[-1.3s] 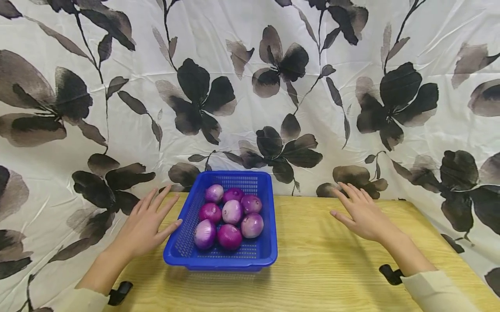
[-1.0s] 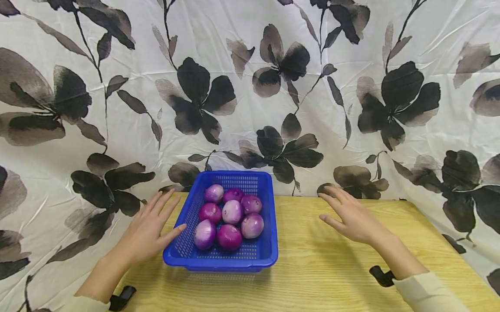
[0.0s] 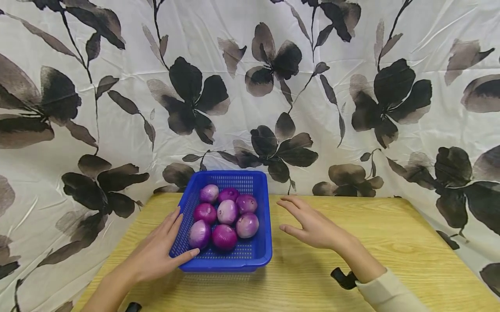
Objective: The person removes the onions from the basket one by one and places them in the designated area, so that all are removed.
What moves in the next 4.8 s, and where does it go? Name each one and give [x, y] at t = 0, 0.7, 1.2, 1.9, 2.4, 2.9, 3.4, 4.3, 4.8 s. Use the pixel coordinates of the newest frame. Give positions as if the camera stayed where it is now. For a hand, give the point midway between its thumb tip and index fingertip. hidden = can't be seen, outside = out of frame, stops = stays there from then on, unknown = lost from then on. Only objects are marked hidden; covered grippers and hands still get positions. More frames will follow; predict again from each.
deep magenta peeled onion: [224, 237] [224, 237] [224, 237] [222, 243] [220, 244] [223, 239] [232, 231] [250, 217] [262, 211]
right hand: [271, 212] [238, 222] [223, 228] [212, 240] [210, 242] [211, 238] [220, 230] [240, 216] [251, 209]

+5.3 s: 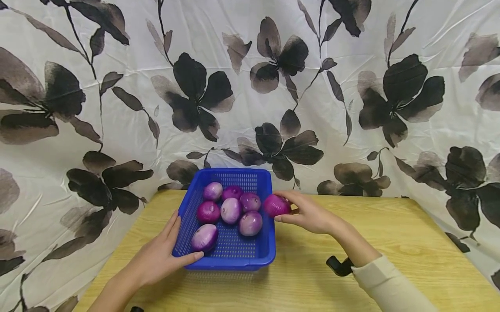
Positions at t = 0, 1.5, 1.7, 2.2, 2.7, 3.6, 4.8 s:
deep magenta peeled onion: [277, 206] [291, 196] [291, 197] [293, 199] stops
right hand: [266, 206] [281, 195] [281, 196] [282, 196] [282, 196] [290, 197] [263, 208]

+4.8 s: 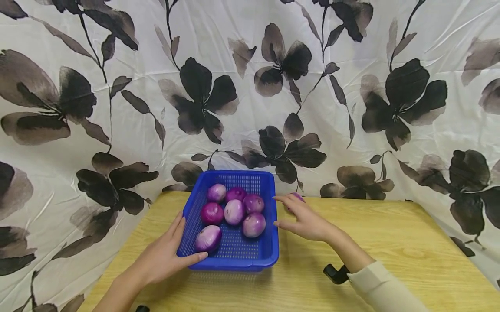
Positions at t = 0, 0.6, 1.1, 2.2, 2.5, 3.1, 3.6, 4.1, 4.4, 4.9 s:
round mauve peeled onion: [254, 225] [254, 225] [253, 226] [240, 237] [237, 237] [231, 237] [232, 229] [240, 218] [248, 215] [263, 211]
right hand: [266, 209] [252, 214] [242, 218] [231, 235] [227, 234] [222, 231] [223, 224] [232, 214] [239, 212] [254, 209]

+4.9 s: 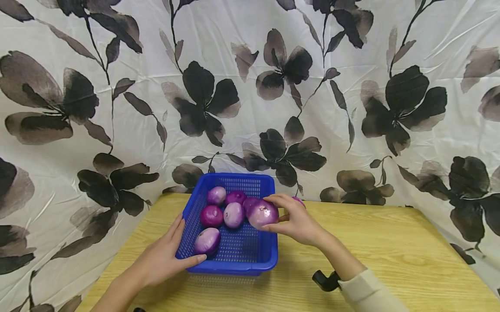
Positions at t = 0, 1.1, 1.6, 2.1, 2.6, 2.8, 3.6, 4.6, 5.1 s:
round mauve peeled onion: [263, 215] [294, 216] [309, 214] [316, 213] [320, 213] [323, 211] stops
right hand: [255, 214] [284, 214] [299, 212] [308, 210] [313, 208] [314, 208] [315, 206] [318, 208] [320, 208]

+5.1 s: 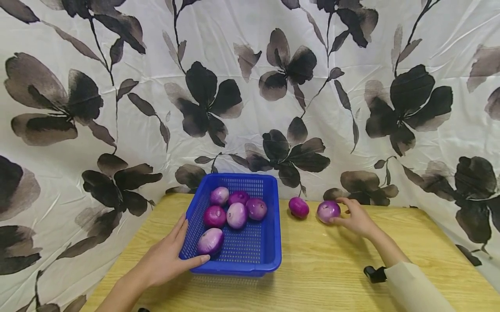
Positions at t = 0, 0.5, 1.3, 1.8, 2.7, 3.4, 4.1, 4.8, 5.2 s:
large oval white-and-purple onion: [210, 242] [210, 242] [210, 242] [210, 242] [210, 242] [210, 242] [205, 238] [209, 236] [221, 227]
right hand: [324, 209] [314, 209] [278, 219] [253, 226] [222, 229] [208, 224] [202, 234] [205, 234] [216, 225]

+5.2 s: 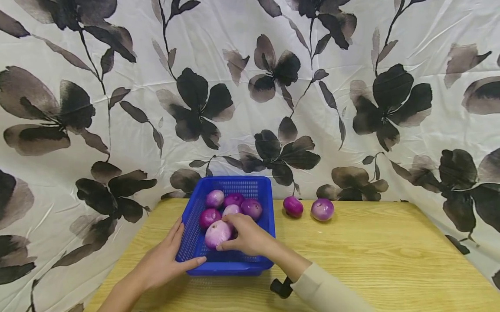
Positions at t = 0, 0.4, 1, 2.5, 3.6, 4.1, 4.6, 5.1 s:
large oval white-and-purple onion: [219, 235] [227, 227] [249, 217] [307, 214] [339, 208] [346, 206] stops
right hand: [212, 233] [222, 227] [245, 216] [301, 213] [334, 206] [341, 204] stops

